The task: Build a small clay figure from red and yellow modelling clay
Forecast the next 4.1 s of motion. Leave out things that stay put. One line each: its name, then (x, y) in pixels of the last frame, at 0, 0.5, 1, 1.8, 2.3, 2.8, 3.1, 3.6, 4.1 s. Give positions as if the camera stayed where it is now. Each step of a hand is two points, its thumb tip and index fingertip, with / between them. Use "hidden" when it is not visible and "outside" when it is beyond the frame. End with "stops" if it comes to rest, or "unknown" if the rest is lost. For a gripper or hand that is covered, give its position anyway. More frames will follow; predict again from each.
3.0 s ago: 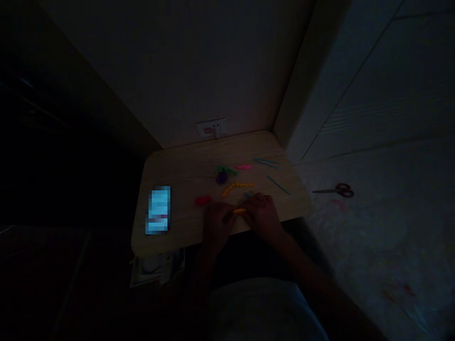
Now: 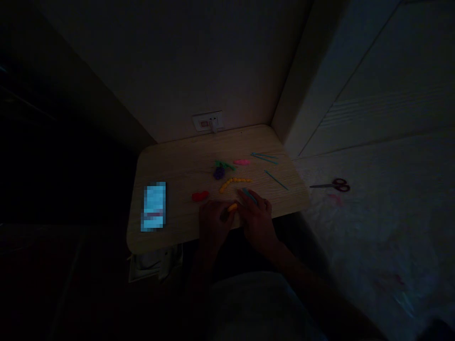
small yellow clay lump: (232, 207) (233, 208) (234, 208) (239, 200) (241, 202) (239, 203) stops
left hand: (234, 209)/(233, 208) (232, 210)/(232, 205) (233, 209)/(233, 208) (231, 208)/(225, 196) (237, 211)/(235, 196) (245, 214)/(237, 193) (240, 213)/(240, 196) (233, 208)/(234, 201) (233, 208)/(235, 205)
right hand: (246, 217)/(233, 203) (238, 208)/(232, 207) (234, 208)/(230, 206) (239, 202)/(240, 199) (239, 204)/(241, 208) (235, 206)/(241, 209) (236, 206)/(237, 204) stops

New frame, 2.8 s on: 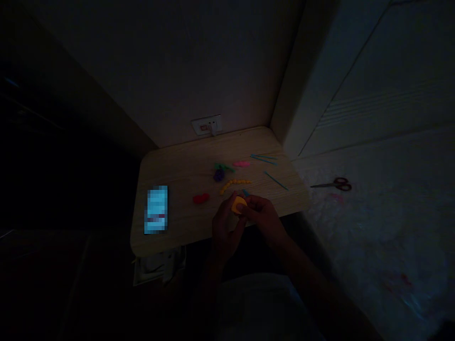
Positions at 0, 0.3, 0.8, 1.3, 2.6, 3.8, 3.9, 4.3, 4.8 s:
left hand: (245, 215)/(237, 194) (240, 214)/(240, 198) (234, 210)/(234, 203) (233, 209)/(236, 207) (238, 213)/(233, 198) (233, 210)/(236, 205) (232, 211)/(236, 205) (233, 211)/(237, 206) (234, 211)/(239, 208)
right hand: (235, 207)/(240, 211) (236, 207)/(237, 205) (239, 208)/(235, 204) (239, 206)/(235, 206) (238, 204)/(240, 204) (256, 200)/(254, 201) (256, 200)/(253, 201) (247, 206)/(244, 208) (243, 208)/(240, 211)

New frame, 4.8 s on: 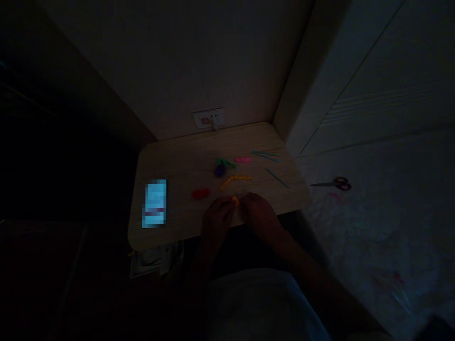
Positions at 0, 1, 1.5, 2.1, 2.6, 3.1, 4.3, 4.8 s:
left hand: (234, 207)/(239, 204) (228, 205)/(232, 203) (231, 206)/(234, 203) (232, 207)/(235, 205) (231, 207)/(229, 201) (231, 208)/(233, 200) (232, 209)/(239, 201) (233, 208)/(240, 202)
right hand: (243, 205)/(240, 208) (248, 197)/(243, 194) (243, 205)/(238, 206) (242, 209)/(236, 207) (243, 206)/(238, 206) (240, 208)/(236, 209) (249, 201)/(248, 204) (243, 205)/(242, 209)

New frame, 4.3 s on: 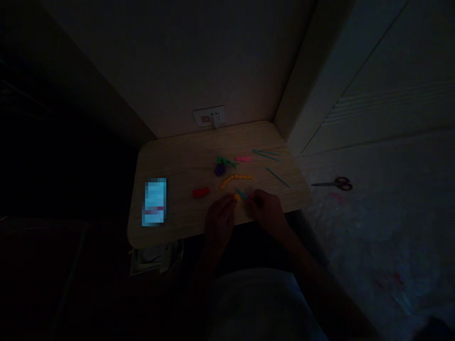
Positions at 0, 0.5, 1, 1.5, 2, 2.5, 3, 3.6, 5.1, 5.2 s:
left hand: (232, 208)/(239, 200) (233, 207)/(240, 202) (234, 207)/(241, 201) (234, 207)/(241, 203) (227, 207)/(227, 200) (231, 205)/(230, 198) (231, 206)/(234, 202) (232, 206)/(236, 203) (230, 208)/(237, 200) (230, 207)/(232, 196)
right hand: (249, 200)/(248, 203) (243, 204)/(242, 208) (243, 205)/(241, 210) (242, 206)/(240, 210) (249, 202)/(248, 204) (248, 197)/(245, 199) (240, 206)/(238, 210) (239, 206)/(238, 209) (240, 205)/(237, 207) (243, 204)/(241, 206)

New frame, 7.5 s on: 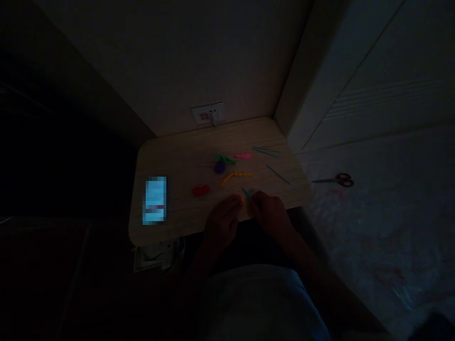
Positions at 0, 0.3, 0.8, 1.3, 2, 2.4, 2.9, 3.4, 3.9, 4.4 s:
left hand: (234, 215)/(246, 204) (235, 215)/(246, 203) (235, 216)/(247, 202) (237, 214)/(239, 197) (236, 207)/(239, 197) (237, 207)/(244, 200) (237, 207)/(245, 201) (234, 207)/(243, 202) (235, 209)/(235, 200) (235, 207)/(238, 200)
right hand: (252, 202)/(252, 203) (250, 205)/(251, 206) (246, 210)/(243, 212) (259, 202)/(258, 205) (260, 196)/(256, 198) (248, 204)/(246, 208) (249, 207)/(245, 208) (249, 208)/(245, 209) stops

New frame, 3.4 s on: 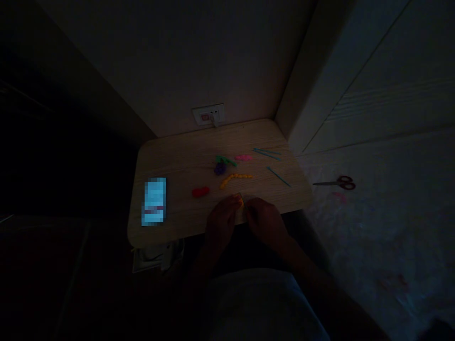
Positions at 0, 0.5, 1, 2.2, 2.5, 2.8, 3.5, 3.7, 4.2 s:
left hand: (234, 210)/(243, 205) (235, 212)/(235, 202) (235, 209)/(238, 202) (237, 207)/(238, 204) (235, 207)/(240, 206) (236, 206)/(240, 205) (236, 207)/(240, 205) (235, 207)/(240, 205) (233, 209)/(233, 199)

